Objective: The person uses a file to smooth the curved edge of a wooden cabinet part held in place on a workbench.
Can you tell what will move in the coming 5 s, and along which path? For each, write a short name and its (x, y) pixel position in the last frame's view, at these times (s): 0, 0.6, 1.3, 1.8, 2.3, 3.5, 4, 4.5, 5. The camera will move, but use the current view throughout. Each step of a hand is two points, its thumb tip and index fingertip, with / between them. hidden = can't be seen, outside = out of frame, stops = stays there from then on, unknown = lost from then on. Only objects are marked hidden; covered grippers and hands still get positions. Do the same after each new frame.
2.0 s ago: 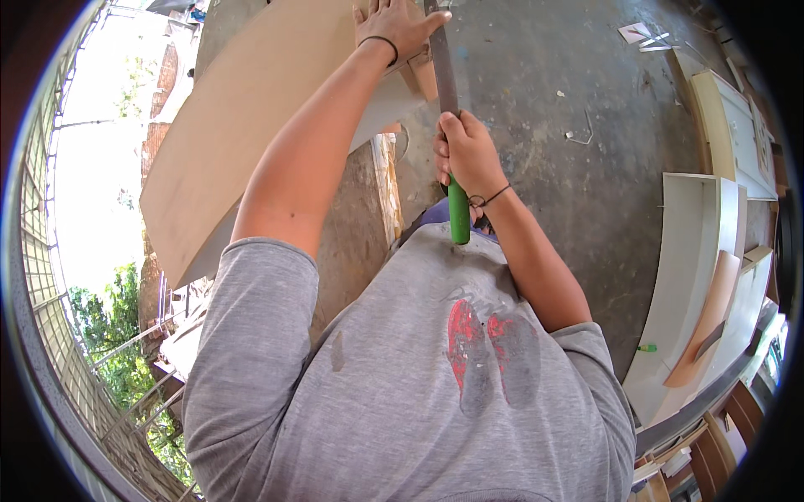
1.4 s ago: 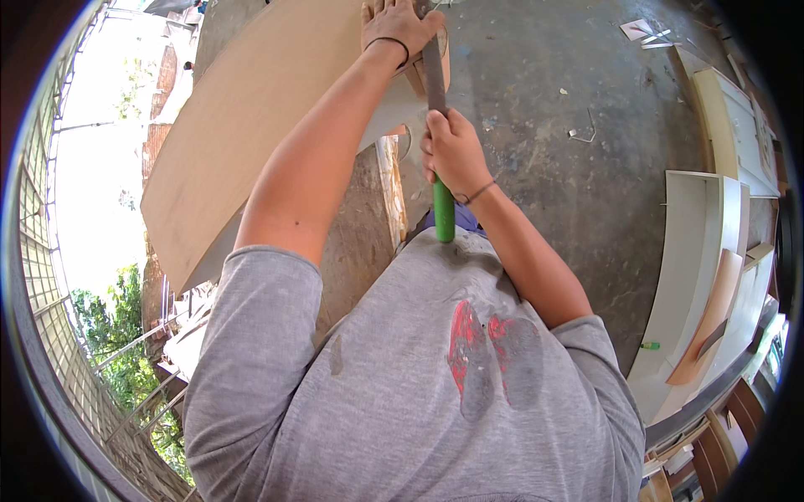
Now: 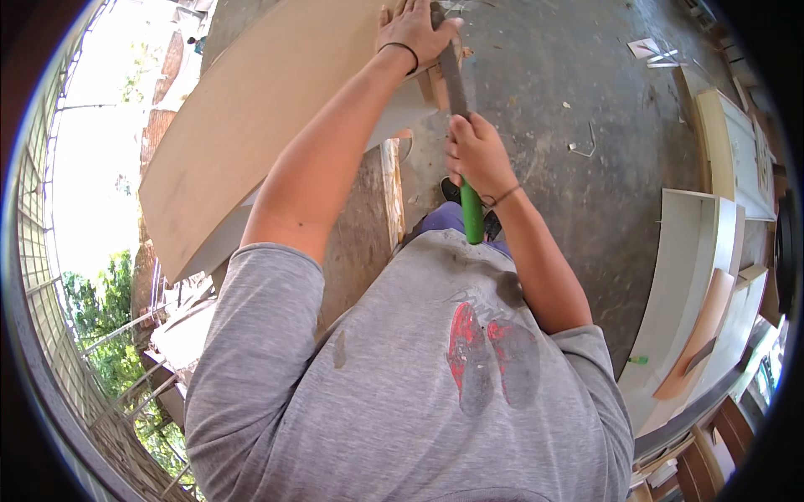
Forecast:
metal file with green handle: (459, 110) (452, 104) (536, 136) (523, 127) (499, 129) (465, 57) (473, 56) (485, 48) (455, 22)
left hand: (458, 23)/outside (446, 25)/outside (423, 70)/(422, 63) (384, 53)/(385, 40) (420, 66)/(409, 39) (379, 37)/(348, 19) (384, 68)/(348, 51) (396, 63)/(355, 51) (402, 77)/(349, 80)
right hand: (454, 120)/(453, 134) (449, 111)/(449, 128) (532, 140)/(528, 155) (526, 159)/(530, 127) (528, 173)/(516, 139) (513, 85)/(489, 60) (527, 68)/(496, 52) (528, 45)/(497, 33) (484, 7)/(459, 11)

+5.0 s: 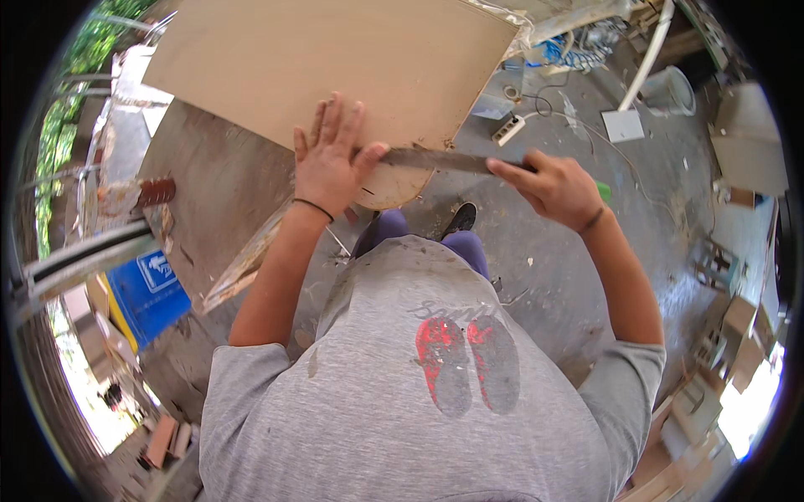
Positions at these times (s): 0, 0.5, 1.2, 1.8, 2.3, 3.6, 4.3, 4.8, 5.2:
metal file with green handle: (475, 163) (462, 139) (498, 128) (500, 125) (486, 108) (502, 66) (503, 47) (517, 43) (515, 40)
left hand: (381, 150)/(354, 104) (369, 152)/(329, 123) (486, 162)/(440, 129) (449, 162)/(387, 144) (433, 142)/(370, 129) unknown
right hand: (517, 181)/(488, 162) (511, 149)/(476, 138) (556, 127)/(524, 118) (546, 114)/(512, 119) (529, 98)/(497, 102) (536, 63)/(513, 62) (540, 47)/(520, 44) (548, 40)/(527, 37) (550, 38)/(530, 35)

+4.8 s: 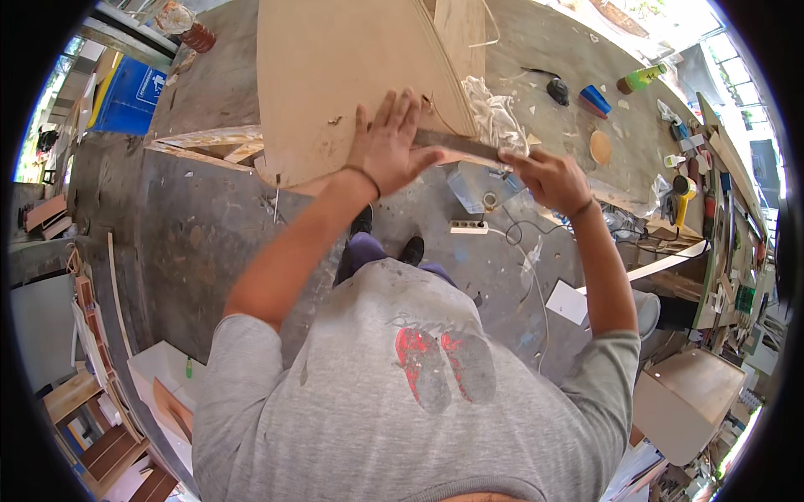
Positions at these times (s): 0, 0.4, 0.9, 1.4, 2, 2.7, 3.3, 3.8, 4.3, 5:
metal file with green handle: (487, 152) (489, 149) (487, 149) (483, 147) (449, 141) (317, 199) (389, 202) (410, 182) (522, 242) (617, 196)
curved wooden cabinet: (352, 73) (352, 73) (352, 73) (352, 73) (352, 73) (352, 73) (352, 73) (352, 73) (352, 73) (343, 48)
right hand: (520, 170)/(499, 153) (523, 170)/(503, 153) (516, 169)/(495, 150) (518, 177)/(500, 154) (512, 199)/(503, 173) (371, 252)/(356, 218) (405, 269)/(413, 238) (434, 237)/(450, 208) (509, 257)/(533, 245) (595, 212)/(611, 205)

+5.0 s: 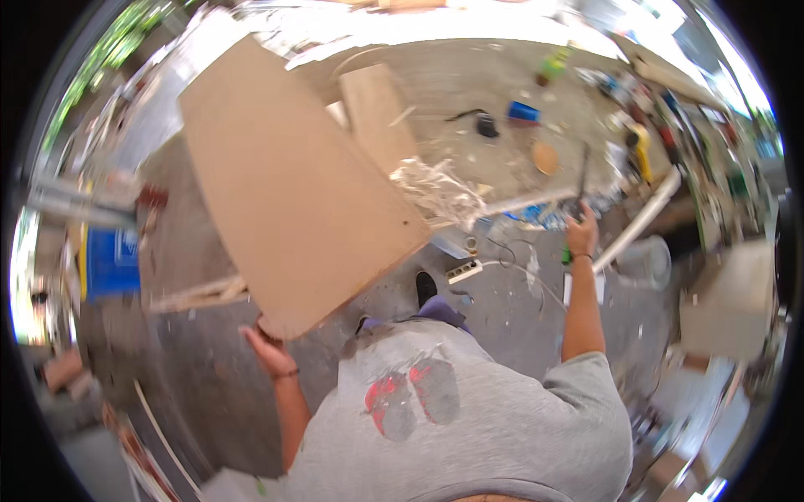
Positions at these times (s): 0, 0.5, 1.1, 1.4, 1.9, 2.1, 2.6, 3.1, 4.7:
metal file with green handle: (582, 195) (585, 161) (584, 170) stops
curved wooden cabinet: (289, 188) (302, 199) (290, 185) (291, 185) (278, 186) (269, 179) (239, 182) (210, 193) (232, 144)
crumpled white rag: (436, 192) (436, 192) (417, 185) (476, 115) (594, 150) stops
left hand: (242, 328)/(265, 307) (251, 341)/(264, 318) (292, 318)/(303, 299) (287, 318)/(295, 297) (275, 321)/(286, 304) (260, 324)/(272, 306) (194, 317)/(200, 292) (117, 277)/(135, 254) (129, 292)/(130, 289)
right hand: (569, 217)/(581, 203) (581, 181)/(588, 168) (428, 219)/(427, 177) (476, 157)/(487, 121) (471, 174)/(471, 151) (390, 220)/(383, 190) (331, 277)/(327, 240) (280, 291)/(281, 260) (368, 171)/(395, 141)

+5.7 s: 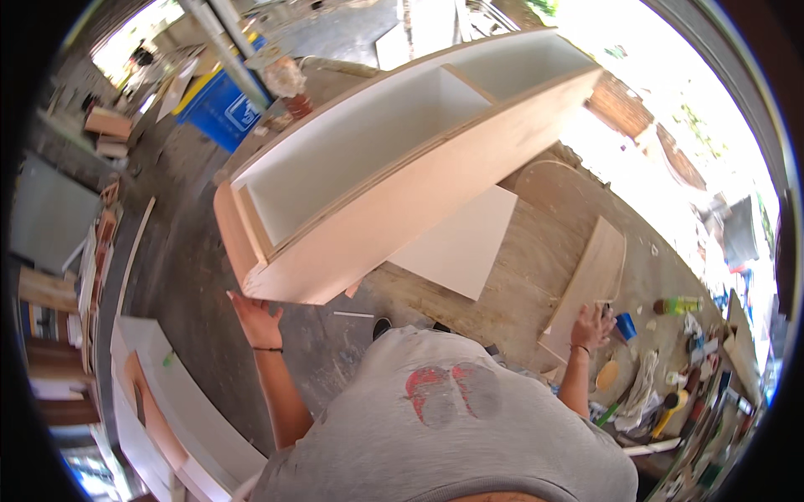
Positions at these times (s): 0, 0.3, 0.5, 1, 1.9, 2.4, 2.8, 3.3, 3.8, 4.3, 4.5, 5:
curved wooden cabinet: (389, 169) (392, 172) (391, 170) (397, 169) (420, 180) (471, 191) (464, 188) (469, 192) (466, 216) (457, 237) (458, 243) (466, 240)
thin light wood panel: (587, 289) (563, 317) (563, 317) (563, 317) (563, 317) (563, 317) (563, 317) (563, 317) (563, 317) hidden hidden hidden
black tape measure: (605, 314) (611, 323) (626, 346) hidden hidden hidden hidden hidden hidden hidden hidden hidden
orange-brown veneer strip: (353, 289) (353, 289) (353, 289) (353, 289) (353, 289) (353, 289) (353, 289) (353, 289) (361, 278) (346, 321) (318, 357) (322, 359)
left hand: (227, 293)/(243, 279) (230, 281)/(244, 261) (240, 278)/(253, 261) (292, 279)/(315, 277) (292, 252)/(310, 251) (309, 160)/(321, 159) (323, 171)/(328, 174) (328, 171)/(327, 174) (375, 305)/(359, 275) (332, 342)/(332, 329) (324, 366)/(325, 360) (324, 379)/(325, 381)
right hand: (578, 308)/(596, 304) (603, 328)/(607, 320) (616, 350)/(622, 339) (501, 84)/(516, 70) (530, 134)/(547, 133) (584, 203)/(595, 207) (586, 221)/(594, 219) (580, 216)/(590, 213) (578, 246)/(599, 226) (544, 302)/(564, 287) (527, 317)/(539, 306) (500, 316)/(514, 306)

